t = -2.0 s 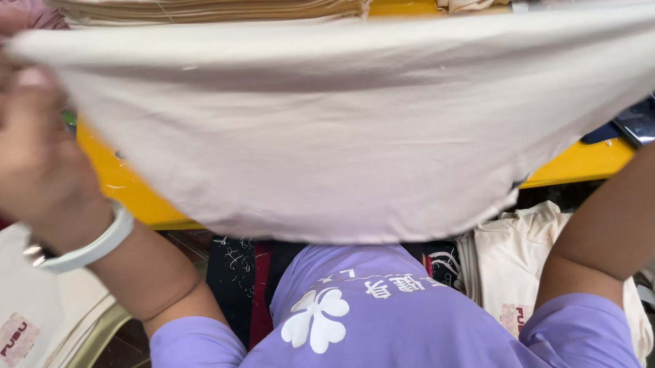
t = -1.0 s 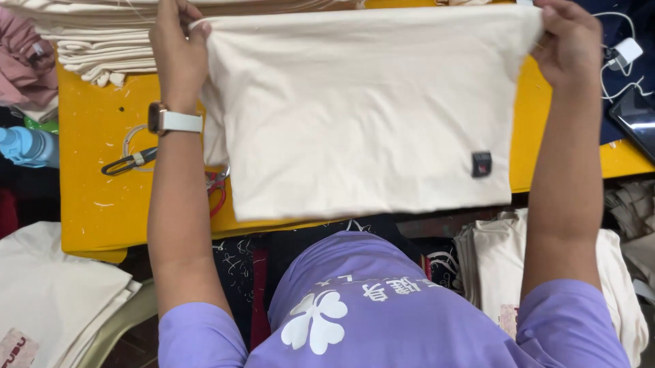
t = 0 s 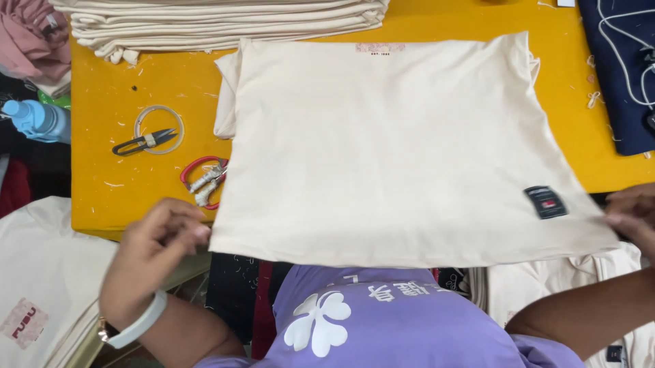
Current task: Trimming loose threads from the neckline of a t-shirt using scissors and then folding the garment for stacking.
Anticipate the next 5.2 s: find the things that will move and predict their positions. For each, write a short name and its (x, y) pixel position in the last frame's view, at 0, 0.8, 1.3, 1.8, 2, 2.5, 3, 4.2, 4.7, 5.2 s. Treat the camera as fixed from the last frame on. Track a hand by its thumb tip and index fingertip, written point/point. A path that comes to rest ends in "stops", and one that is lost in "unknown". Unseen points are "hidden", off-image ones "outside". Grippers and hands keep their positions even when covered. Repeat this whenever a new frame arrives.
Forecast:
cream FUBU t-shirt: (394, 148) (397, 125) (363, 57) (355, 120) stops
black smartphone with glossy screen: (651, 121) (651, 121) (651, 121) outside outside outside (647, 108) (646, 110) (638, 112) (637, 112)
left hand: (201, 233)/(201, 219) outside (134, 143)/(124, 135) (246, 180)/(255, 159) (276, 167)/(288, 149) (296, 148)/(307, 136) (299, 138)/(308, 127) (305, 139)/(313, 130) stops
right hand: (605, 214)/(607, 196) outside outside outside outside outside outside (653, 125)/outside outside outside

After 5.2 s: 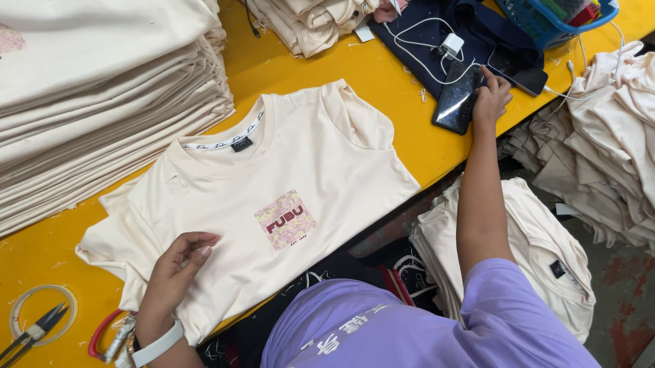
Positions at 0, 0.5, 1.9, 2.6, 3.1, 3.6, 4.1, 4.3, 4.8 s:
white charger with cable: (451, 45) (451, 45) (451, 45) (451, 45) (451, 45) (445, 40) (457, 6) (443, 15) (444, 20)
left hand: (208, 250)/(213, 237) (209, 250)/(213, 237) (207, 249)/(212, 237) (205, 248)/(209, 238) (199, 247)/(203, 236) (198, 246)/(202, 236) (194, 245)/(199, 236) (194, 246)/(198, 236) (198, 242)/(202, 233)
right hand: (482, 90)/(481, 67) (474, 94)/(491, 62) (472, 75)/(485, 70) (437, 85)/(446, 72) (462, 22)/(467, 16) (430, 60)/(438, 26) (454, 21)/outside (442, 36)/(446, 25) (489, 76)/(499, 70)

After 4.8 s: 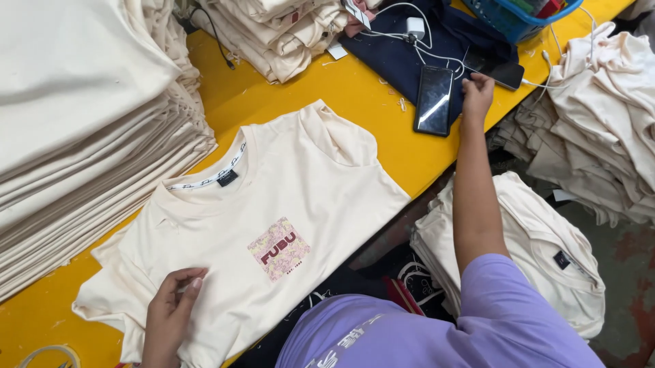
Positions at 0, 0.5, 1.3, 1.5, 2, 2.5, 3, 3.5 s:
black phone with white cord: (496, 70) (496, 70) (494, 69) (492, 66) (466, 61) stops
right hand: (468, 77)/(477, 70) (453, 85)/(462, 78) (500, 88)/(519, 79) (511, 87)/(519, 82) (465, 79)/(458, 67) (444, 112)/(464, 80) (434, 123)/(455, 79) (451, 111)/(463, 83)

